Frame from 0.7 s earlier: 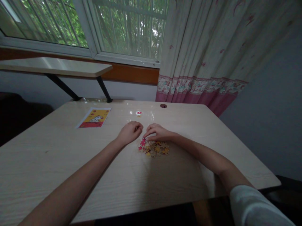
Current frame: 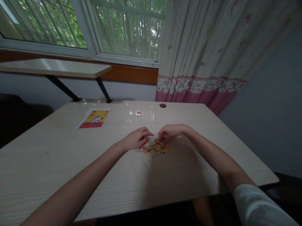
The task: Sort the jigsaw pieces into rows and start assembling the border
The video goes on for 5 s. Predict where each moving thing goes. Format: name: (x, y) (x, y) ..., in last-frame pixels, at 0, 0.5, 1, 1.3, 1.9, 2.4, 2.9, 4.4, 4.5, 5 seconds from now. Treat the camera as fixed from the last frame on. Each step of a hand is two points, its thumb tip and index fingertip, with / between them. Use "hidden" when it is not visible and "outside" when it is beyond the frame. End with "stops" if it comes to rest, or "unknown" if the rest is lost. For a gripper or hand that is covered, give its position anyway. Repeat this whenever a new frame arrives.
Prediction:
yellow jigsaw piece: (159, 139) (153, 131) (150, 130) (149, 129) (151, 126) (159, 115) (146, 116) stops
left hand: (149, 138)/(154, 137) (151, 132)/(151, 135) (150, 132)/(149, 133) (147, 132)/(147, 133) (148, 129)/(148, 130) (147, 131)/(148, 132) stops
right hand: (164, 147)/(162, 143) (154, 130)/(154, 130) (151, 130)/(151, 131) (153, 129)/(150, 127) (155, 127)/(154, 126) (162, 116)/(162, 116) (148, 116)/(148, 116) (155, 123)/(154, 123) (162, 132)/(160, 132) (174, 139)/(172, 140)

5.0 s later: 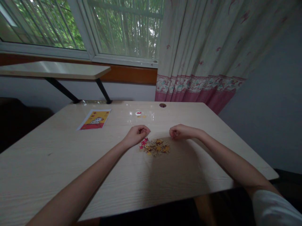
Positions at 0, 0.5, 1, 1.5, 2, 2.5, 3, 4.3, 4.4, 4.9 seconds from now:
yellow jigsaw piece: hidden (153, 129) (152, 129) (156, 122) (160, 116) (152, 116) stops
left hand: (148, 133)/(150, 133) (151, 128)/(153, 132) (149, 129)/(149, 130) (149, 130)/(149, 130) (148, 130)/(149, 131) (148, 131)/(148, 131) (148, 131)/(148, 131) (144, 138)/(145, 140) (144, 140)/(146, 140) (146, 142)/(149, 141)
right hand: (175, 139)/(173, 139) (154, 131)/(155, 130) (156, 129)/(155, 126) (161, 123)/(160, 123) (164, 117)/(163, 117) (154, 116)/(154, 116) (153, 116)/(153, 116) (162, 134)/(158, 134) (160, 134)/(157, 134) (152, 141)/(149, 140)

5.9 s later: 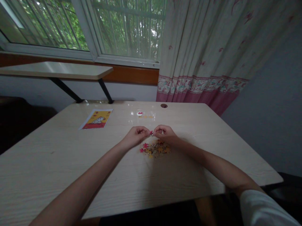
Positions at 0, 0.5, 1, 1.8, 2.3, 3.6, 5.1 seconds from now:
red, black and white jigsaw piece: (151, 132) (151, 131) (159, 118) (151, 130) (153, 128) (138, 129) hidden
left hand: (150, 132)/(150, 134) (149, 131)/(149, 133) (148, 131)/(148, 132) (150, 131)/(148, 132) (150, 133)/(149, 134) (135, 131)/(138, 132) (142, 142)/(144, 142)
right hand: (153, 134)/(154, 135) (155, 132)/(153, 129) (162, 121)/(161, 118) (154, 131)/(154, 131) (157, 129)/(156, 128) (142, 129)/(141, 128) (157, 141)/(155, 141)

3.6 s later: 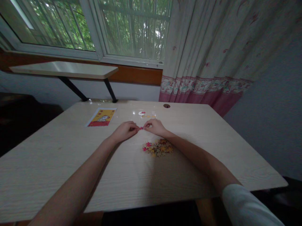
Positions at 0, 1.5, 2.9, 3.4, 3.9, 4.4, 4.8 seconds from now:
pink-red jigsaw piece: hidden hidden (155, 132) (166, 119) (166, 118) (150, 112) (148, 112)
left hand: (138, 130)/(140, 131) (145, 141)/(147, 141) (154, 132)/(153, 131) (148, 133)/(150, 133) (146, 136)/(149, 137) stops
right hand: (144, 128)/(144, 128) (159, 141)/(158, 141) (156, 136)/(157, 133) (167, 123)/(167, 120) (168, 123)/(168, 119) (151, 113)/(152, 112) (149, 113)/(150, 112)

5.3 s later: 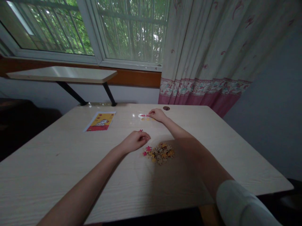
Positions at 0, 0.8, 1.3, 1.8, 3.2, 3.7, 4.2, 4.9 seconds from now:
pink-red jigsaw piece: (149, 149) (148, 147) (157, 140) (159, 139) (151, 127) (149, 128) stops
left hand: (146, 140)/(149, 141) (147, 150)/(150, 150) (158, 140)/(155, 140) (158, 139)/(156, 139) (139, 131)/(140, 130) (139, 128)/(140, 128) stops
right hand: (150, 115)/(149, 114) (162, 141)/(161, 141) (161, 141)/(160, 140) (161, 140)/(161, 140) (153, 127)/(153, 127) (151, 128)/(150, 128) stops

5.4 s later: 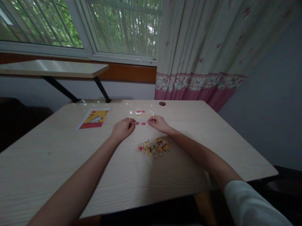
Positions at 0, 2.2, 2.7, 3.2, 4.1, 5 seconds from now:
yellow jigsaw piece with dark red patch: hidden (157, 137) (158, 135) (171, 120) (155, 116) (153, 114)
left hand: (135, 124)/(135, 123) (157, 140)/(155, 142) (157, 137)/(155, 139) (151, 135)/(152, 137) (147, 137)/(149, 138) (148, 136)/(149, 137)
right hand: (149, 123)/(148, 123) (161, 139)/(159, 138) (160, 140)/(160, 135) (172, 123)/(172, 120) (157, 117)/(157, 116) (162, 140)/(158, 137)

